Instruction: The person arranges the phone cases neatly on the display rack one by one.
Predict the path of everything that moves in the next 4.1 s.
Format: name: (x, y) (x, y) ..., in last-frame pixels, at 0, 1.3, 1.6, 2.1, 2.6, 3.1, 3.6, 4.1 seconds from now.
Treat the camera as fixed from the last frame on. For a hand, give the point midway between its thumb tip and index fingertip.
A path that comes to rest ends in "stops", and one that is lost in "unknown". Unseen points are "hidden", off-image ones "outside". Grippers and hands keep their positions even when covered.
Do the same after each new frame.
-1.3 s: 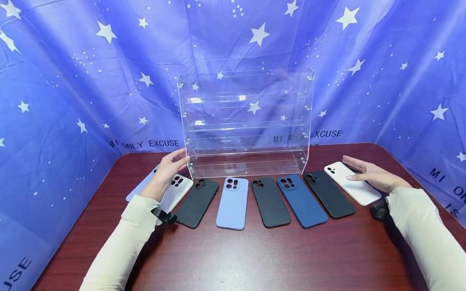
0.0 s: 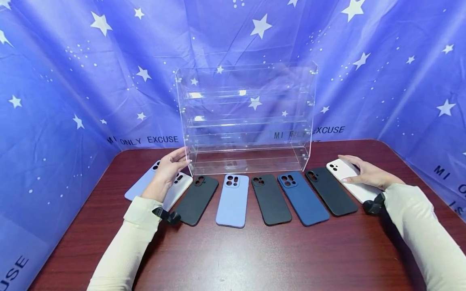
white phone case: (354, 181) (343, 148) (322, 130) (280, 86) (243, 55) (230, 39) (222, 53) (220, 63)
right hand: (347, 169) (352, 128) (329, 103) (295, 59) (263, 27) (250, 13) (236, 26) (235, 43)

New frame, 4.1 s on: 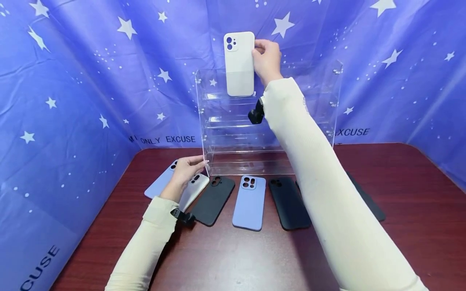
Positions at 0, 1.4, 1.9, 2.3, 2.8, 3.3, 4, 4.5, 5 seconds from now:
black phone case with oval camera cutout: (366, 202) (366, 202) (366, 202) (366, 202) (366, 202) (366, 202) (355, 199) (357, 202) (357, 181)
right hand: (255, 43) (335, 134) (350, 167) (354, 174) (349, 177) (344, 182) (345, 178) (351, 174) (359, 154)

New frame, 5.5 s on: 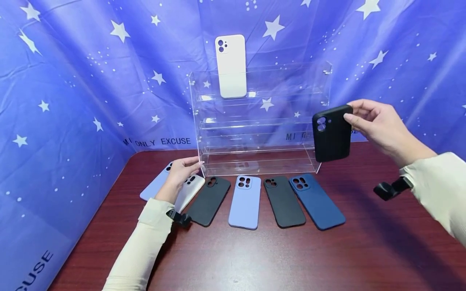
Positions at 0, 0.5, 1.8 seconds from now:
black phone case with oval camera cutout: (332, 133) (319, 94) (294, 36)
right hand: (347, 113) (340, 71) (317, 10)

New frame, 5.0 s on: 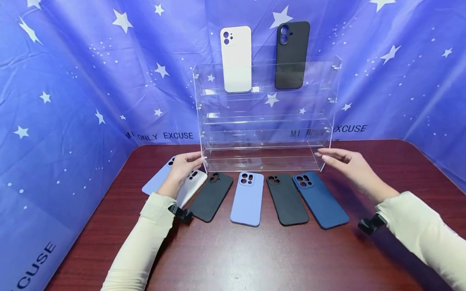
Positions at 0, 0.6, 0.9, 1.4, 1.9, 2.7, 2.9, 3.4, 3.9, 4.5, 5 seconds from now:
dark blue phone case: (320, 200) (320, 200) (320, 200) (320, 200) (320, 200) (321, 200) (321, 201) (322, 203) (325, 202) (310, 170) (288, 126)
right hand: (325, 155) (322, 172) (320, 175) (317, 180) (315, 184) (314, 186) (314, 186) (317, 182) (328, 176) (319, 148) (304, 104)

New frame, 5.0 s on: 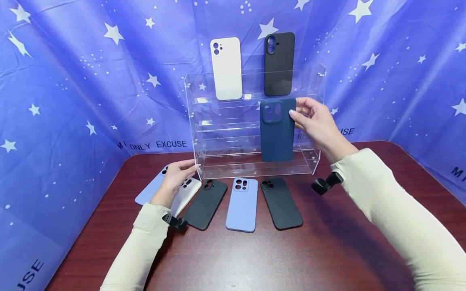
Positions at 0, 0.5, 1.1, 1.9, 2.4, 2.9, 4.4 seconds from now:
dark blue phone case: (277, 130) (263, 89) (240, 73) (228, 99) stops
right hand: (293, 109) (281, 68) (256, 54) (242, 78) (242, 83) (252, 85) (281, 182)

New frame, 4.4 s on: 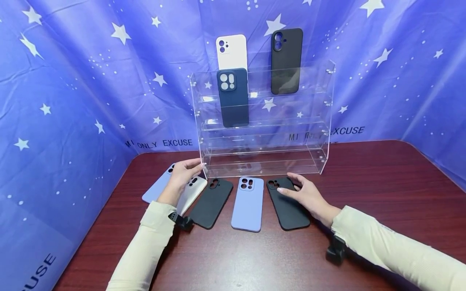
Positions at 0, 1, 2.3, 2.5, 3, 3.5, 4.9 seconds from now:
black phone case with square camera cutout: (288, 204) (288, 203) (291, 149) (291, 121) (299, 65) (292, 66) (288, 95)
right hand: (287, 181) (282, 186) (300, 122) (304, 95) (321, 39) (312, 41) (304, 77)

